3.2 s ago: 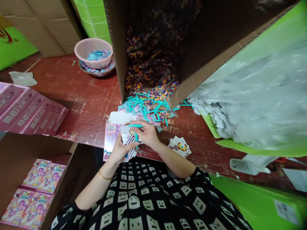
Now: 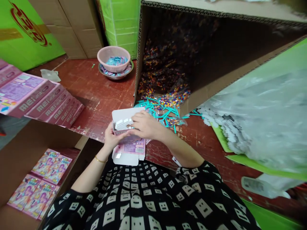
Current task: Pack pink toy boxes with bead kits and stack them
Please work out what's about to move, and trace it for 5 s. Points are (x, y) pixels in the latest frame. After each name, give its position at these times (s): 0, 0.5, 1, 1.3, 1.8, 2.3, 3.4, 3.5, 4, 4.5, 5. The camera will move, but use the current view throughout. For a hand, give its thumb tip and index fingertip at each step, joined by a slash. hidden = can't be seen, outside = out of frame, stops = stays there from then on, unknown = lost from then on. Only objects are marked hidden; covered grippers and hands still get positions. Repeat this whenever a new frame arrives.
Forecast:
pink toy box: (126, 124) (125, 129) (127, 132) (123, 136) (123, 129) (123, 130) (101, 121) (70, 108) (75, 90) stops
pink toy box: (130, 148) (130, 148) (130, 148) (130, 148) (130, 148) (130, 148) (130, 148) (130, 148) (130, 143) (132, 139) (136, 151)
left hand: (129, 133)/(120, 125) (127, 137)/(118, 130) (118, 132)/(121, 129) (113, 144)/(119, 139) (121, 143)/(123, 135) (123, 144)/(122, 139) (108, 139)/(112, 134) (84, 127)/(88, 124) (30, 122)/(31, 115) (132, 148)/(116, 130) (133, 142)/(125, 130)
right hand: (126, 134)/(131, 131) (125, 143)/(120, 135) (134, 130)/(130, 129) (137, 147)/(131, 138) (133, 141)/(127, 133) (136, 138)/(129, 134) (129, 114)/(130, 105) (123, 116)/(123, 106) (132, 133)/(133, 123) (127, 126)/(131, 124) (143, 127)/(143, 120)

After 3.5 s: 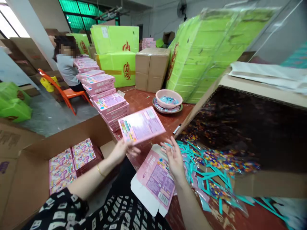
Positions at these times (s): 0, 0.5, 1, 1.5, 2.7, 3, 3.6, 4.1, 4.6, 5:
pink toy box: (141, 126) (152, 118) stops
pink toy box: (155, 179) (154, 179) (162, 177) (165, 193) (171, 179) (170, 196) (154, 193) (159, 187) (156, 174) (161, 172)
left hand: (134, 139)/(134, 138) (110, 119)/(112, 116) (156, 185)/(149, 156) (164, 180)/(159, 161) (162, 155)/(155, 153) (158, 175)/(158, 160) (157, 195)/(150, 178) (162, 190)/(154, 174) (161, 170)/(153, 158) (166, 159)/(171, 165)
right hand: (165, 148)/(167, 139) (159, 169)/(164, 158) (162, 158)/(166, 160) (181, 172)/(181, 164) (188, 218)/(187, 183) outside/(198, 224) (194, 185)/(191, 174) (201, 184)/(198, 176) (202, 162)/(205, 150) (204, 167)/(194, 157)

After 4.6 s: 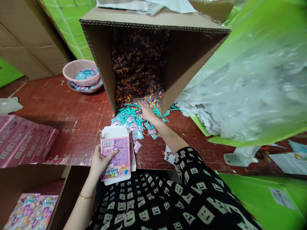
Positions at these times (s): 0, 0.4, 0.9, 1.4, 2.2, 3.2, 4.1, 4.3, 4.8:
bag of colorful beads: hidden hidden (142, 163) (142, 164) (141, 165) (136, 155) (137, 160) (137, 155) (132, 165)
bead pattern card: hidden hidden (176, 150) (180, 151) (184, 147) (134, 142) (133, 143) (135, 141) (128, 146)
teal T-shaped tool: hidden hidden hidden hidden hidden (138, 144) (129, 147) (131, 143) (122, 151)
white plastic pegboard: hidden hidden hidden hidden hidden hidden hidden (197, 109) (134, 153)
left hand: (116, 150)/(107, 146) (107, 144)/(120, 140) (143, 154)/(141, 149) (144, 161)/(142, 155) (141, 160)/(141, 154) (133, 143)/(132, 141) (135, 147)/(131, 141) (136, 144)/(132, 140) (122, 148)/(128, 145)
right hand: (140, 114)/(137, 104) (141, 119)/(131, 117) (174, 152)/(181, 141) (178, 148)/(181, 147) (187, 143)/(185, 144) (132, 133)/(133, 130) unknown

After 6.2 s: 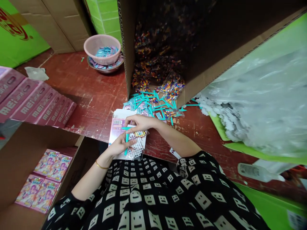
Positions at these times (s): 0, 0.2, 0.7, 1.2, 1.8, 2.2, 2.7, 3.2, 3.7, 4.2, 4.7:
pink toy box: (120, 132) (120, 132) (120, 132) (122, 136) (122, 137) (113, 115) (119, 128) (115, 130) (112, 129) (114, 124) (115, 116)
bag of colorful beads: (136, 147) (134, 146) (130, 124) (132, 113) (126, 121) hidden hidden hidden hidden hidden hidden
bead pattern card: (138, 136) (137, 136) (134, 120) (134, 110) (126, 120) hidden hidden hidden hidden hidden hidden
teal T-shaped tool: (127, 138) (126, 138) (129, 113) (127, 108) (120, 114) hidden hidden hidden hidden hidden hidden
white plastic pegboard: (135, 145) (133, 146) (126, 126) (130, 114) hidden hidden hidden hidden hidden hidden hidden
left hand: (139, 141)/(138, 137) (137, 144)/(136, 138) (127, 122)/(119, 115) (124, 131)/(117, 124) (122, 127)/(113, 127) (115, 126)/(107, 124) (115, 136)/(108, 134) (116, 143)/(115, 131) (112, 139)/(116, 132) (114, 136)/(118, 132) (115, 138)/(112, 126)
right hand: (127, 134)/(124, 127) (129, 135)/(123, 128) (131, 112)/(129, 108) (130, 105)/(129, 102) (114, 116)/(113, 114) (126, 119)/(121, 107) (131, 134)/(130, 132) (131, 139)/(126, 131) (131, 134)/(123, 130) (132, 135)/(126, 130) (140, 109)/(141, 102)

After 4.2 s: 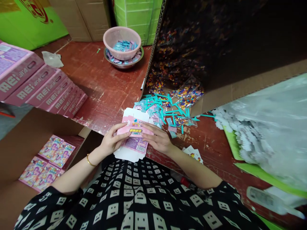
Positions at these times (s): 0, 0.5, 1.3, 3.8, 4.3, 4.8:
pink toy box: (135, 131) (137, 119) outside hidden (37, 63) (37, 63)
pink toy box: (134, 146) (134, 146) (130, 143) (150, 135) (153, 204) (109, 147)
left hand: (125, 137)/(130, 134) (126, 139)/(123, 126) outside unknown
right hand: (144, 139)/(140, 135) (156, 113)/(156, 106) (140, 136)/(138, 132) (155, 159)/(157, 140) (174, 214)/(164, 202) (155, 127)/(155, 124)

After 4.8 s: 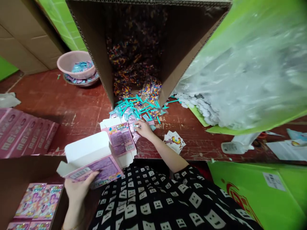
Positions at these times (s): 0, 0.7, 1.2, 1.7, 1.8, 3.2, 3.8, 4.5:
pink toy box: (94, 166) (119, 152) (116, 149) (110, 146) stops
bag of colorful beads: hidden hidden hidden (138, 145) (145, 152) (136, 157) (134, 155) (123, 156)
bead pattern card: (176, 141) (176, 141) (174, 141) (173, 140) (175, 141) (134, 143) (134, 140) (118, 140)
white plastic pegboard: hidden hidden hidden hidden hidden hidden (132, 126) (112, 130)
left hand: (99, 168)/(90, 168) (115, 145)/(109, 143) (109, 140)/(103, 133) (139, 143)/(138, 137) (146, 150)/(146, 144) (133, 146)/(132, 142) (135, 143)/(131, 139) (121, 143)/(120, 139)
right hand: (134, 128)/(133, 126) (119, 117)/(116, 116) (126, 91)/(123, 86) (162, 141)/(165, 132) (171, 142)/(179, 133) (183, 99)/(180, 97) (133, 116)/(130, 113) (139, 113)/(137, 113)

